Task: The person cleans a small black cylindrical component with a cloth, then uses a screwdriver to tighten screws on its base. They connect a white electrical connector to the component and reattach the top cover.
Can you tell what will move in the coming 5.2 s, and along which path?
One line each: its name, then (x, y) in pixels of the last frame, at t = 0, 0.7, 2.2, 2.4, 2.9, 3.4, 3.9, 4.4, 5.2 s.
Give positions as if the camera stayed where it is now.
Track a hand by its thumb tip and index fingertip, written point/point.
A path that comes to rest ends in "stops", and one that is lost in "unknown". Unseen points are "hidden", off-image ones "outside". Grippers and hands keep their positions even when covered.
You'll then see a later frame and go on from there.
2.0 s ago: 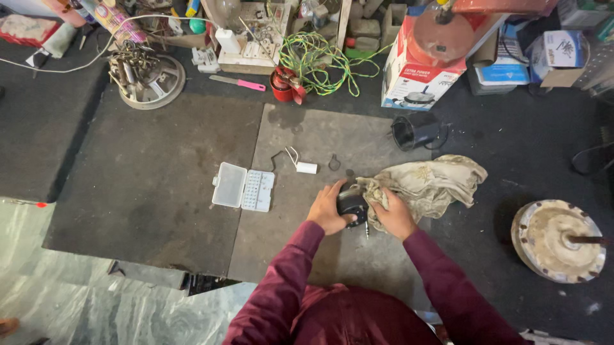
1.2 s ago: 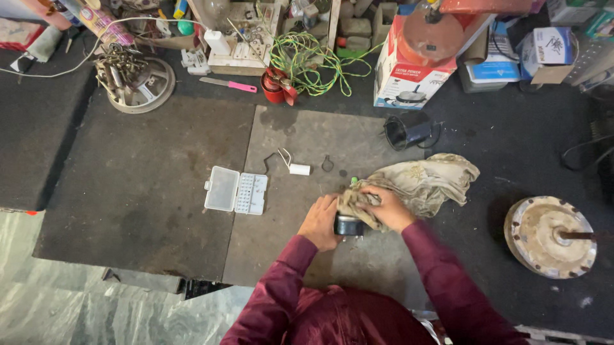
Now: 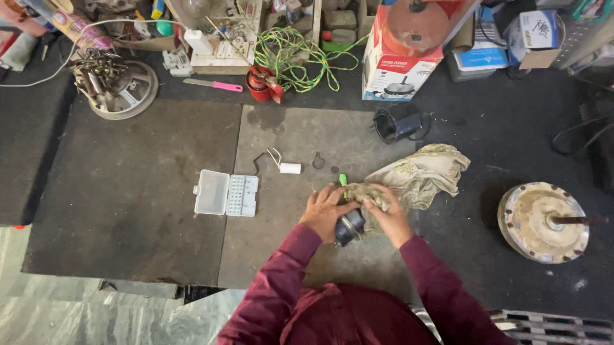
black cylindrical motor: (349, 226) (348, 223) (342, 230) (343, 230) (341, 231) (339, 226) (336, 231) (316, 225) (315, 225)
green-handled screwdriver: (343, 182) (343, 182) (343, 182) (343, 182) (343, 182) (343, 182) (343, 182) (343, 182) (344, 211)
left hand: (332, 234)/(358, 202) (350, 225)/(336, 201) (325, 207)/(325, 207) (326, 207)/(325, 208) (324, 207)/(326, 208) (332, 207)/(326, 208) (329, 215)/(324, 211) (293, 205)/(293, 204) (293, 206)/(300, 202)
right hand: (367, 206)/(370, 188) (358, 206)/(371, 188) (342, 204)/(348, 198) (342, 200)/(343, 196) (341, 209)/(347, 202) (359, 202)/(362, 194) (367, 193)/(370, 190) (350, 200)/(350, 194) (333, 190)/(336, 189)

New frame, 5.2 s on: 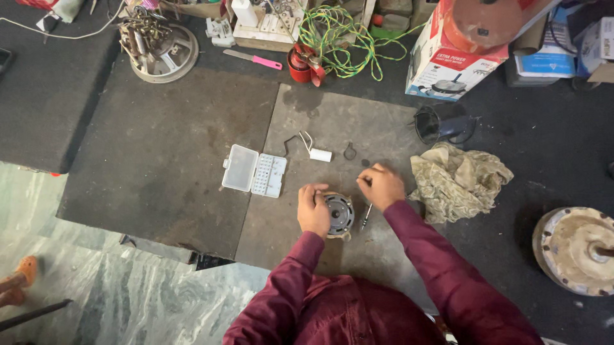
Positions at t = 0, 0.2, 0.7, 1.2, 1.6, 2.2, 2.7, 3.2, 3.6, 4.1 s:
tiny dark washer: (361, 179) (342, 203) hidden hidden hidden hidden hidden hidden hidden hidden
right hand: (359, 181)/(362, 180) (344, 204)/(344, 204) (339, 214)/(341, 213) (339, 217)/(336, 210) (338, 220)/(334, 209) (339, 219)/(335, 210) (337, 224)/(339, 214) (338, 226)/(342, 213) (341, 225)/(343, 214) (432, 195)/(435, 186)

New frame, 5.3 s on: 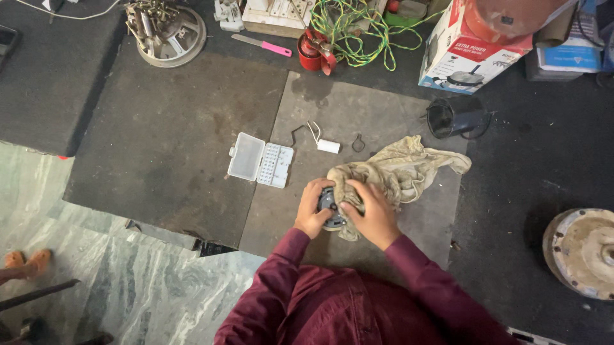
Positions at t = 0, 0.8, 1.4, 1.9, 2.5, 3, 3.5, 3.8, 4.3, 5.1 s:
left hand: (331, 213)/(333, 185) (339, 204)/(331, 186) (337, 203)/(331, 187) (337, 201)/(331, 186) (336, 202)/(325, 184) (336, 203)/(317, 179) (334, 200)/(318, 176) (338, 203)/(329, 187) stops
right hand: (344, 205)/(350, 184) (346, 196)/(353, 187) (355, 181)/(361, 175) (355, 206)/(362, 200) (334, 192)/(339, 180) (329, 194)/(328, 183) (328, 185)/(331, 176) (345, 199)/(349, 186) (356, 188)/(355, 184) (346, 199)/(349, 189)

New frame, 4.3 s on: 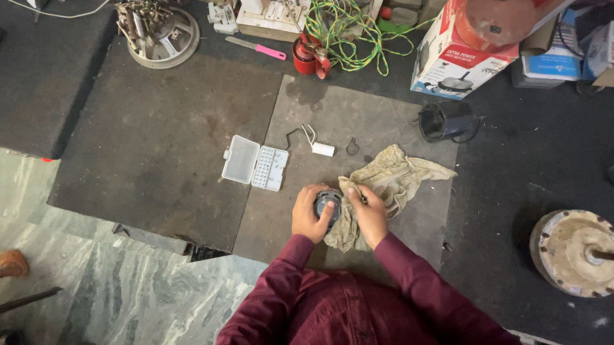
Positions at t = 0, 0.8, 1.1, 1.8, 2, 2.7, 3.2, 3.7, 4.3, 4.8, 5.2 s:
black cylindrical motor: (328, 207) (324, 207) (325, 205) (332, 199) (331, 197) (332, 192) (335, 185) (335, 182) (334, 183) (334, 192) (332, 206)
left hand: (331, 203)/(325, 190) (331, 202)/(324, 188) (333, 200)/(327, 187) (325, 183)/(327, 175) (324, 183)/(327, 173) (328, 176)/(328, 172) (325, 164)/(323, 163) (325, 166)/(323, 161) (323, 164)/(322, 160) (323, 179)/(322, 171) (322, 197)/(321, 187)
right hand: (350, 191)/(349, 186) (341, 201)/(343, 191) (341, 207)/(347, 190) (339, 208)/(347, 195) (341, 206)/(348, 194) (342, 197)/(348, 187) (347, 198)/(350, 189) (346, 197)/(349, 195) (347, 204)/(349, 195) (354, 201)/(353, 195) (354, 201)/(353, 195)

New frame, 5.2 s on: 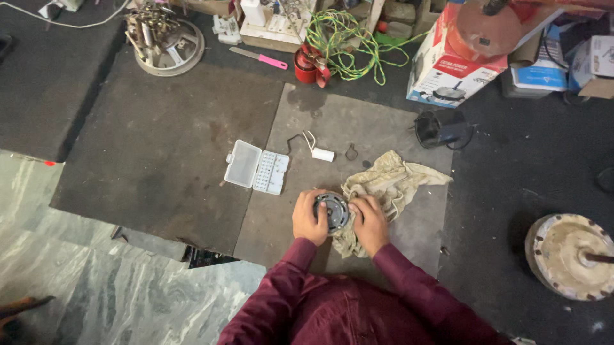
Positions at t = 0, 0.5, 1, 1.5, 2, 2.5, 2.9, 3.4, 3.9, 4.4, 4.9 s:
right hand: (353, 208)/(352, 202) (345, 195)/(343, 187) (355, 210)/(354, 201) (353, 206)/(351, 198) (353, 196)/(352, 187) (353, 207)/(349, 200) (355, 206)/(359, 193) (340, 213)/(338, 203) (332, 199)/(332, 191) (338, 209)/(341, 203) (341, 204)/(348, 194)

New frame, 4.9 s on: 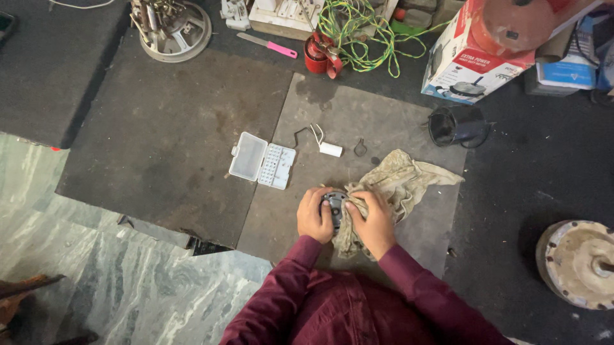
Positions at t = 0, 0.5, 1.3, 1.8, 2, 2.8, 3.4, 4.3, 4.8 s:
black cylindrical motor: (334, 211) (333, 210) (332, 211) (337, 208) (338, 207) (332, 208) (323, 206) (324, 209) (319, 200)
dirty beige cloth: (393, 191) (393, 191) (392, 192) (392, 196) (392, 198) (390, 198) (382, 196) (376, 199) (374, 200)
left hand: (326, 202)/(329, 190) (325, 202)/(329, 189) (325, 202)/(328, 190) (325, 202)/(328, 189) (324, 203)/(329, 190) (308, 197)/(325, 188) stops
right hand: (348, 204)/(355, 194) (343, 195)/(346, 187) (345, 193)/(352, 189) (345, 220)/(361, 201) (342, 220)/(360, 199) (343, 229)/(355, 195) (318, 220)/(324, 189) (345, 187)/(353, 171) (325, 193)/(330, 178)

